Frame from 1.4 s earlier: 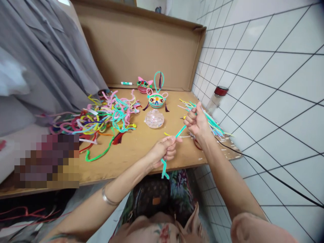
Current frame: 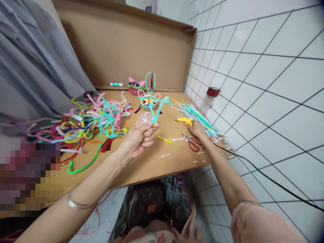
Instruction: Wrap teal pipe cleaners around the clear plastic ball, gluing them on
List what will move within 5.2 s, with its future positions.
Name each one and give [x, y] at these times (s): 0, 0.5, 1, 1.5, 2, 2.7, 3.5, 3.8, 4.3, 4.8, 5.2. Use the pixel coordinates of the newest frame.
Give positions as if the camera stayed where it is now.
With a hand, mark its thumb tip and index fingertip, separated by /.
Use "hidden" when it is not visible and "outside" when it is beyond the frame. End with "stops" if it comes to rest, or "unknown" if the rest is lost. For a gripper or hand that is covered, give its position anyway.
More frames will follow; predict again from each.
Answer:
short teal pipe cleaner: [158, 110] [171, 109] [176, 112] [173, 116] [173, 116] [173, 116] [173, 116] [178, 107] [170, 108] [167, 109] [167, 109]
yellow hot glue gun: [186, 121] [192, 122] [201, 111] [190, 120] [188, 121] [191, 126] [199, 119] [200, 121] [191, 127] [189, 128] [188, 128]
folded yellow pipe cleaner: [166, 140] [166, 140] [166, 140] [171, 142] [120, 144] [111, 145] stops
left hand: [152, 125]/[156, 126] [168, 119]/[170, 119] [181, 122]/[177, 123] [170, 144]/[169, 143] [118, 146]/[121, 144] [145, 153]/[138, 142] [182, 121]/[170, 114] [175, 117]/[174, 115] [178, 111]/[176, 107] [167, 119]/[173, 117] [156, 128]/[162, 127]
right hand: [189, 126]/[191, 123] [197, 127]/[196, 125] [203, 118]/[200, 118] [194, 125]/[192, 123] [193, 127]/[193, 123] [196, 131]/[196, 127] [203, 126]/[204, 123] [204, 128]/[204, 125] [197, 132]/[196, 129] [195, 133]/[194, 130] [194, 133]/[193, 130]

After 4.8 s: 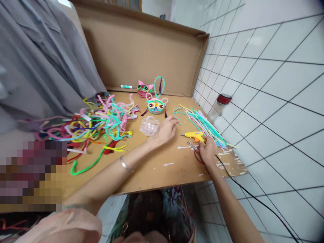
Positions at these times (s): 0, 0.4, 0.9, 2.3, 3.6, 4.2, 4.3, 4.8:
yellow hot glue gun: [196, 136] [195, 135] [189, 134] [195, 137] stops
bunch of long teal pipe cleaners: [113, 124] [113, 124] [113, 124] [120, 92] [140, 136] [104, 118] [98, 115] [120, 115]
left hand: [173, 125]/[180, 123] [161, 134]/[168, 133] [145, 130]/[153, 128] unknown
right hand: [201, 142]/[201, 138] [201, 141]/[200, 137] [187, 134]/[188, 134] [112, 92]/[116, 99] [129, 136]/[136, 140] unknown

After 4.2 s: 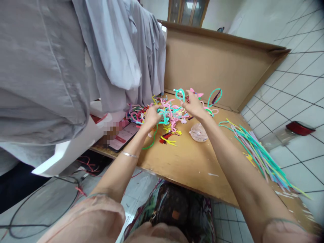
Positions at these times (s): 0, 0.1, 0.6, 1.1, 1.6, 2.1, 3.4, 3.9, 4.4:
bunch of long teal pipe cleaners: [170, 116] [165, 112] [181, 116] [186, 121] [245, 129] [255, 149] [216, 167] [203, 159] [184, 181]
left hand: [162, 114]/[164, 110] [163, 109]/[162, 106] [172, 119]/[176, 112] [177, 121]/[179, 116] [165, 112]/[166, 109] [166, 111]/[167, 106] [167, 105]/[175, 116] unknown

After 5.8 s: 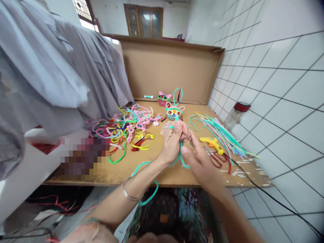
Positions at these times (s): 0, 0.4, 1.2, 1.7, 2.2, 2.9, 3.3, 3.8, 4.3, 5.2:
bunch of long teal pipe cleaners: [177, 152] [181, 145] [167, 149] [162, 150] [154, 150] [150, 158] [176, 146] [167, 121] [158, 97] [180, 103]
left hand: [180, 120]/[184, 135] [182, 118]/[184, 131] [139, 99]/[145, 111] [120, 102]/[126, 119] [113, 102]/[119, 116] [188, 162]/[186, 164] [157, 130]/[155, 136] unknown
right hand: [186, 147]/[186, 131] [181, 150]/[178, 159] [181, 168]/[177, 179] [181, 171]/[178, 182] [178, 170]/[174, 184] [181, 158]/[187, 172] [195, 162]/[200, 177] [209, 170]/[211, 183] [216, 162]/[212, 157] [223, 147]/[224, 146]

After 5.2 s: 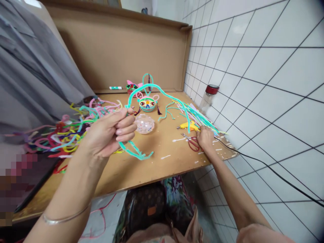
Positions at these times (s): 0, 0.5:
bunch of long teal pipe cleaners: [139, 90] [151, 121]
left hand: [126, 113]/[132, 115] [150, 113]/[152, 114]
right hand: [199, 131]/[200, 129] [157, 149]/[151, 150]

